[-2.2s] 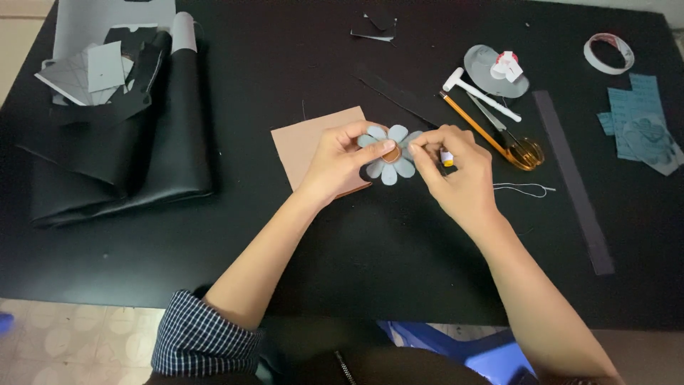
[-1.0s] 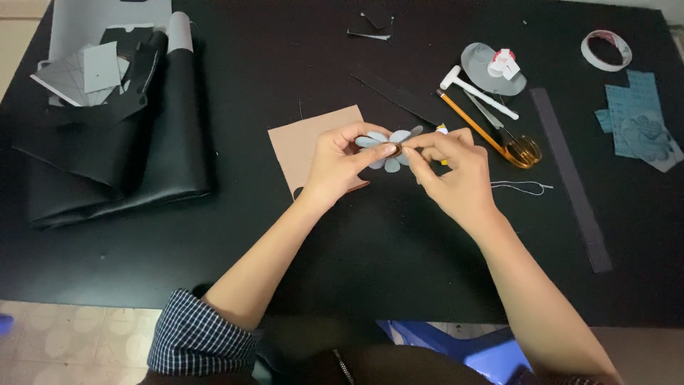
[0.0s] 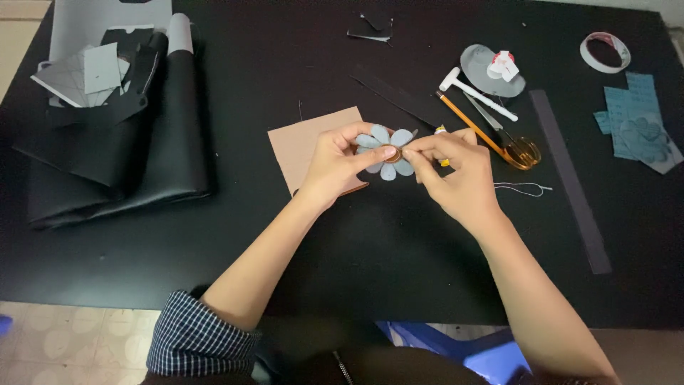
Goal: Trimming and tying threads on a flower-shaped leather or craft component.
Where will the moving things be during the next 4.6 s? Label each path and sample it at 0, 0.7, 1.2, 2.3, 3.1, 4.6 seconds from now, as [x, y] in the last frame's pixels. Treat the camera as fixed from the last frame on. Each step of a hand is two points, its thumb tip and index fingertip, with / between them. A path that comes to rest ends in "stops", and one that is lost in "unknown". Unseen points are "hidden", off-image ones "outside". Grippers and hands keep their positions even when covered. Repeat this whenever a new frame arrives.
grey leather flower with brown center: [389, 153] [392, 146] [394, 152] [409, 167] [403, 148] [405, 165]
needle with white thread: [515, 186] [509, 187] [508, 187] [513, 188] [510, 188] [437, 205]
left hand: [397, 152]/[393, 133] [394, 148]/[392, 137] [391, 146]/[398, 147] [405, 165]/[416, 160] [397, 145]/[395, 137] [401, 158]/[401, 140]
right hand: [407, 153]/[403, 156] [407, 152]/[402, 150] [414, 150]/[409, 153] [429, 160]/[423, 164] [414, 155]/[413, 147] [408, 158]/[402, 156]

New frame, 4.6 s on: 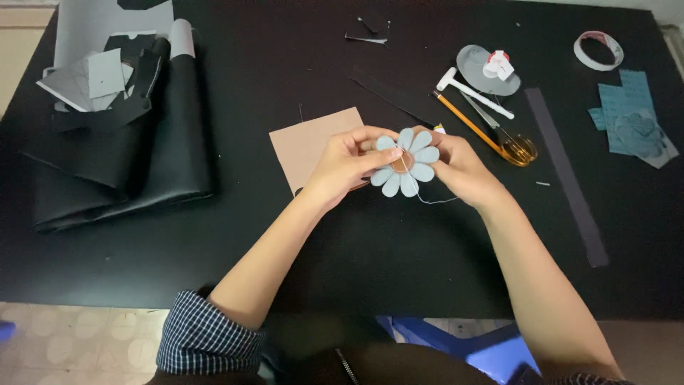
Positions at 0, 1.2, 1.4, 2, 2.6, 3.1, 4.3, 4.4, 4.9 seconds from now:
grey leather flower with brown center: [404, 161] [317, 125] [324, 130] [381, 150] [379, 148] [366, 136] [333, 114] stops
amber-handled scissors: [501, 132] [501, 132] [501, 132] [501, 132] [501, 132] [501, 132] [380, 161] stops
needle with white thread: [436, 201] [475, 123] [481, 126] [411, 149] [398, 143] [380, 150] stops
left hand: [400, 155]/[400, 138] [317, 119]/[319, 100] [322, 124]/[325, 109] [383, 138]/[378, 131] [384, 144]/[378, 132] [366, 130]/[362, 123] [331, 106]/[304, 87] [332, 106]/[305, 88] [339, 109]/[315, 91]
right hand: [407, 155]/[401, 153] [662, 96]/[644, 100] [672, 101]/[660, 101] [442, 120]/[440, 121] [415, 148]/[413, 139] [471, 116]/[469, 113] [403, 170]/[418, 172] stops

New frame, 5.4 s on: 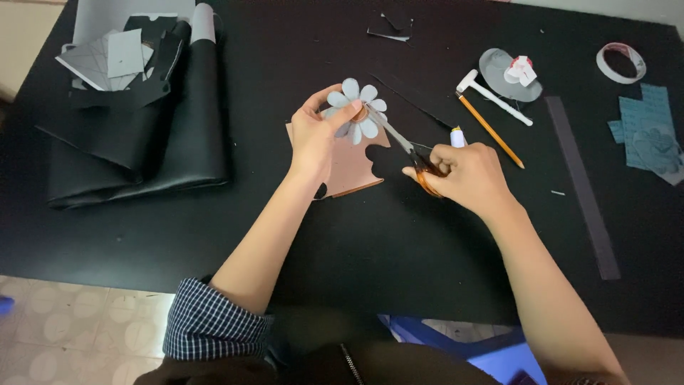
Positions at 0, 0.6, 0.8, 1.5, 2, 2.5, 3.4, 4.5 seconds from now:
grey leather flower with brown center: [357, 111] [359, 110] [360, 111] [359, 109] [354, 112] [372, 117] [327, 102] [395, 147]
amber-handled scissors: [413, 153] [416, 153] [415, 152] [424, 144] [542, 105] [556, 100] stops
needle with white thread: [423, 147] [423, 147] [423, 147] [423, 147] [423, 147] [423, 147] [469, 113] [449, 136]
left hand: [360, 102]/[339, 86] [361, 101]/[342, 85] [363, 103]/[345, 86] [360, 102]/[343, 85] [360, 104]/[348, 95] [373, 112]/[373, 106] [322, 87]/[324, 95] [401, 144]/[389, 136]
right hand: [415, 173]/[435, 175] [420, 172]/[436, 176] [419, 174]/[435, 177] [420, 168]/[432, 171] [529, 119]/[539, 126] [511, 117]/[511, 104] [586, 131]/[584, 152] [463, 138]/[469, 136]

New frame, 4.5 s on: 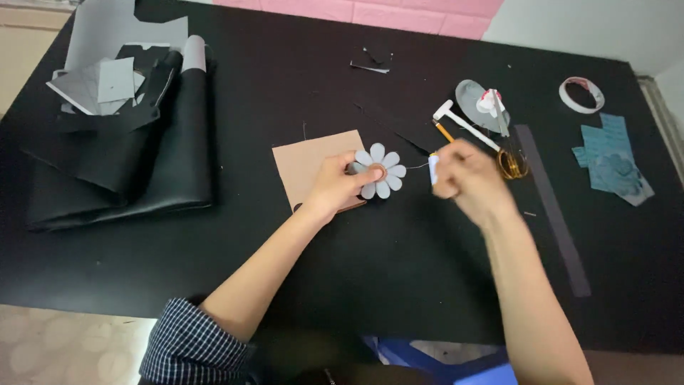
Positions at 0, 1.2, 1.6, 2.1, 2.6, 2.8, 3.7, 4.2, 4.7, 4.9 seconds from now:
grey leather flower with brown center: [377, 171] [384, 161] [384, 162] [381, 160] [359, 153] [380, 168] [378, 165] [389, 173] [403, 169] [395, 185]
needle with white thread: [420, 166] [408, 157] [403, 159] [403, 159] [429, 167] [433, 200] [421, 178] [418, 176] [413, 174] [412, 186]
left hand: [382, 169]/[371, 161] [390, 158]/[379, 154] [388, 160]/[378, 157] [386, 157]/[376, 154] [372, 154]/[360, 140] [388, 167]/[378, 144] [387, 164]/[377, 152] [394, 169]/[392, 157] [369, 140]/[395, 165] [389, 158]/[406, 179]
right hand: [439, 163]/[445, 162] [410, 166]/[407, 162] [406, 168]/[404, 165] [403, 171]/[398, 167] [471, 141]/[465, 138] [432, 167]/[426, 153] [455, 148]/[441, 138] [420, 174]/[414, 148] [423, 166]/[416, 170] [419, 173]/[411, 179]

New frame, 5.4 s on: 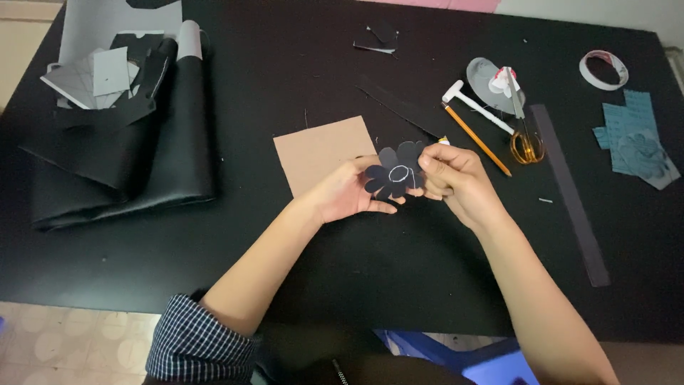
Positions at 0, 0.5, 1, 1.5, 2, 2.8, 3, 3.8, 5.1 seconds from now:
grey leather flower with brown center: [398, 172] [402, 157] [386, 159] [404, 139] [400, 133] [383, 165] [371, 163] [345, 128] [360, 142]
needle with white thread: [413, 179] [414, 182] [414, 177] [413, 171] [413, 165] [421, 152] [425, 150] [469, 173] [438, 162]
white thread spool with yellow ends: [444, 141] [444, 141] [444, 141] [444, 141] [444, 141] [444, 141] [444, 141] [439, 160] [422, 158]
metal pronged stitching chisel: [460, 171] [460, 171] [460, 171] [460, 171] [460, 171] [460, 171] [460, 171] [452, 164] [444, 149]
left hand: [388, 156]/[403, 171] [400, 165]/[401, 153] [387, 150]/[393, 155] [355, 133]/[363, 105] [353, 128]/[389, 150] [390, 157]/[386, 169] [374, 160]/[374, 163] [346, 127]/[339, 122] [363, 140]/[359, 137]
right hand: [421, 160]/[414, 165] [428, 144]/[416, 144] [428, 161]/[411, 168] [427, 151]/[426, 157] [425, 153]/[422, 144] [443, 151]/[430, 129] [522, 118]/[514, 90] [639, 129]/[656, 92] [470, 171]/[472, 164]

